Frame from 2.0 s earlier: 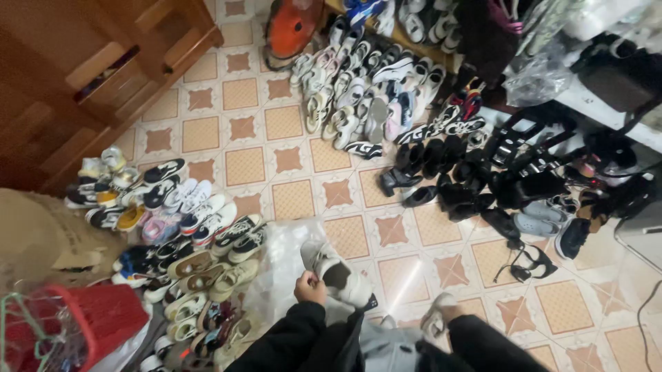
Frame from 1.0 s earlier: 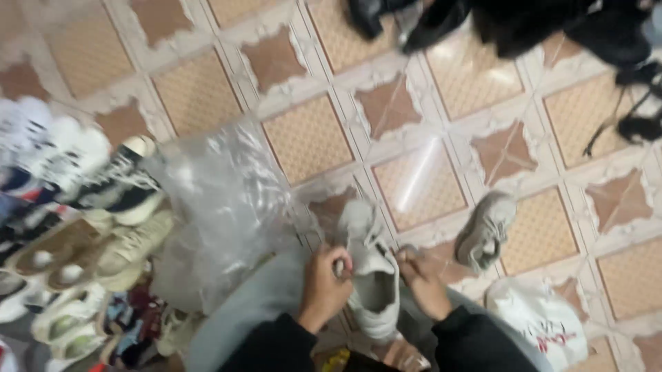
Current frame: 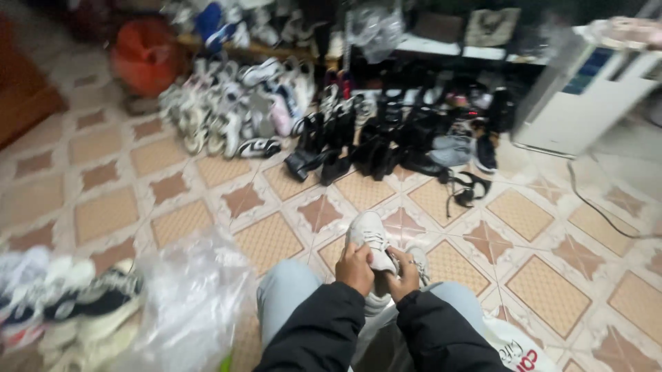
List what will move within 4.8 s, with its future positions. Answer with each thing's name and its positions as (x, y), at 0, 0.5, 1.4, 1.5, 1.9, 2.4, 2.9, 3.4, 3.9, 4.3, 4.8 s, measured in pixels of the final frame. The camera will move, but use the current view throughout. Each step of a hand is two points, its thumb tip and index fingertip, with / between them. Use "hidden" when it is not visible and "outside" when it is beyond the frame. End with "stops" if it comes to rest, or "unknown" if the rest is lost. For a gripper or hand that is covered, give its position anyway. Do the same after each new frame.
off-white lace-up sneaker: (372, 250) (378, 241) (367, 232) (367, 234) (378, 225) (393, 217) (360, 241) (356, 248) (358, 245) (357, 244) (355, 252)
left hand: (364, 263)/(368, 263) (369, 258)/(374, 241) (360, 247)/(371, 232) (362, 251)/(371, 235) (355, 261)/(352, 264) (258, 212)/(251, 200) (355, 247)/(360, 235) (349, 261)/(344, 254) (345, 242)/(344, 245) (344, 238)/(345, 247) (345, 259)/(347, 243)
right hand: (387, 273)/(390, 249) (400, 256)/(385, 243) (395, 250)/(379, 238) (396, 250)/(379, 238) (403, 245)/(390, 227) (414, 238)/(409, 217) (392, 263)/(374, 246) (389, 270)/(367, 252) (388, 267)/(369, 247) stops

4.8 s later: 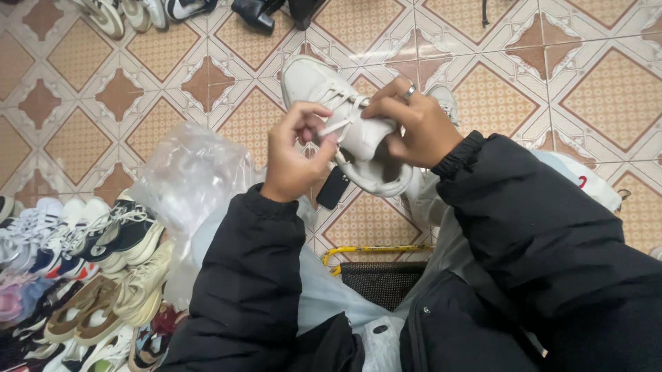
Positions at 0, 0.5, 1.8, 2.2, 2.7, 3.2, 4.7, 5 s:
off-white lace-up sneaker: (346, 124) (364, 93) (341, 110) (343, 128) (345, 131) (346, 128) (356, 100) (365, 119)
left hand: (334, 137)/(329, 116) (155, 117)/(182, 102) (322, 140)/(313, 118) (322, 146)/(319, 128) (321, 144)/(319, 132) (317, 142)/(314, 129) (329, 128)/(332, 124) (344, 138)/(349, 130)
right hand: (394, 127)/(368, 118) (412, 107)/(398, 90) (368, 122)/(366, 115) (369, 129)/(369, 117) (365, 141)/(367, 132) (374, 101)/(371, 94) (394, 97)/(392, 90) (368, 119)/(372, 110)

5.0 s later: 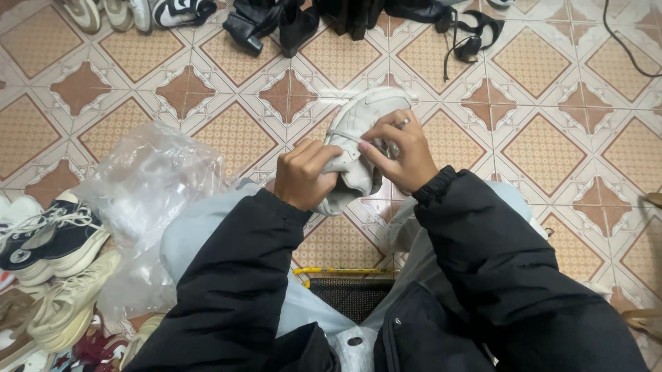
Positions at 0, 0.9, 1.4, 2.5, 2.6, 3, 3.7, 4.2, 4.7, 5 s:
off-white lace-up sneaker: (357, 147) (287, 110) (289, 100) (353, 168) (354, 169) (364, 156) (356, 161) (364, 158) (360, 159) (362, 182)
left hand: (335, 162)/(341, 155) (274, 132)/(268, 121) (274, 129)/(270, 119) (335, 174)/(344, 164) (337, 175)/(351, 163) (339, 168)/(352, 154) (331, 169)/(353, 163) (329, 171)/(352, 156) (326, 172)/(358, 164) (330, 183)/(352, 178)
right hand: (360, 147)/(364, 140) (383, 144)/(376, 148) (392, 130)/(392, 129) (373, 157)/(373, 156) (374, 153)/(372, 153) (393, 130)/(395, 129) (371, 147)/(366, 139) (396, 125)/(403, 115) (372, 157)/(379, 172) (384, 132)/(383, 144)

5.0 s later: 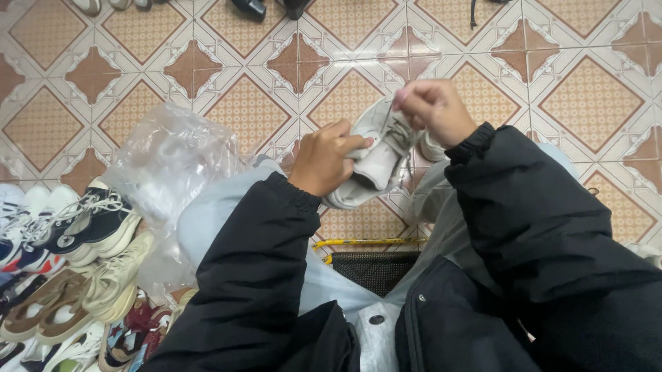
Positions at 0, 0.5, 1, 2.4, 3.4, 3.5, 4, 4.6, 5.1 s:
off-white lace-up sneaker: (376, 151) (396, 132) (376, 149) (372, 129) (364, 115) (371, 119) (378, 126) (394, 121) (391, 143)
left hand: (343, 155)/(366, 147) (372, 166)/(372, 135) (364, 133)/(363, 140) (367, 149)/(358, 142) (345, 115)/(343, 120) (347, 114)/(346, 118) (358, 112)/(364, 117) (359, 137)/(364, 117) (358, 141)/(370, 130)
right hand: (399, 93)/(398, 107) (383, 120)/(388, 135) (372, 124)/(377, 138) (366, 124)/(360, 123) (361, 134)/(357, 108) (363, 141)/(355, 116) (366, 128)/(364, 128) (385, 112)/(374, 105) (397, 107)/(389, 100)

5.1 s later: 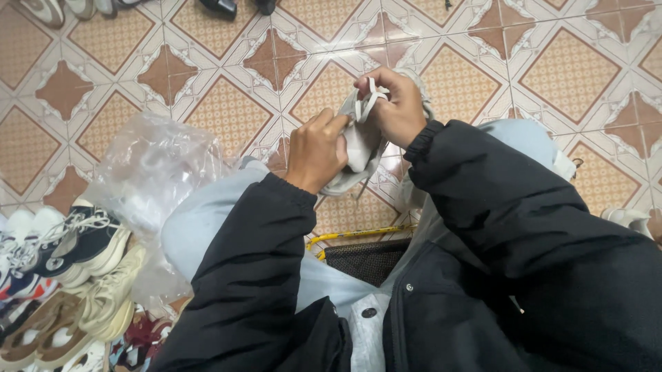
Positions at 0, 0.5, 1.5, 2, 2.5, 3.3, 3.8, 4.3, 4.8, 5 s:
off-white lace-up sneaker: (367, 134) (373, 145) (368, 134) (332, 97) (301, 87) (320, 134) (366, 164) (350, 195) (353, 103) (341, 83)
left hand: (335, 135)/(346, 123) (343, 144)/(359, 131) (341, 130)/(352, 117) (310, 111)/(313, 94) (274, 99)/(278, 83) (312, 120)/(321, 115) (344, 163)/(356, 155) (346, 167)/(345, 162) (325, 109)/(335, 96) (320, 94)/(323, 80)
right hand: (370, 98)/(361, 91) (354, 99)/(356, 63) (372, 77)/(369, 77) (360, 102)/(363, 94) (369, 96)/(369, 86) (334, 139)/(315, 119) (360, 93)/(331, 45) (146, 85)/(110, 23) (392, 84)/(388, 80) (377, 104)/(375, 93)

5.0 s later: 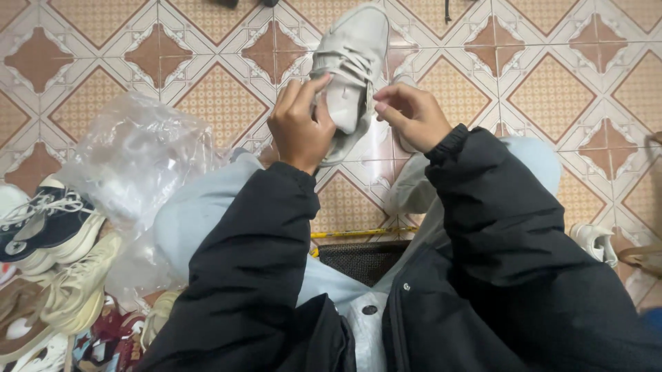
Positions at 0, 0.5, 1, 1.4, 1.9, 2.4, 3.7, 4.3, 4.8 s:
off-white lace-up sneaker: (348, 83) (358, 85) (361, 82) (345, 86) (295, 72) (276, 59) (367, 106) (370, 110) (362, 98)
left hand: (325, 92)/(330, 78) (334, 99)/(344, 91) (322, 90)/(330, 87) (297, 80)/(304, 77) (242, 63)/(242, 58) (209, 73)/(210, 51) (341, 116)/(352, 111) (342, 114)/(349, 110) (322, 102)/(330, 99)
right hand: (378, 108)/(376, 96) (370, 104)/(375, 96) (375, 94)/(380, 96) (391, 82)/(388, 76) (439, 65)/(432, 67) (596, 1)/(529, 13) (366, 111)/(371, 88) (384, 98)/(376, 95) (378, 107)/(375, 115)

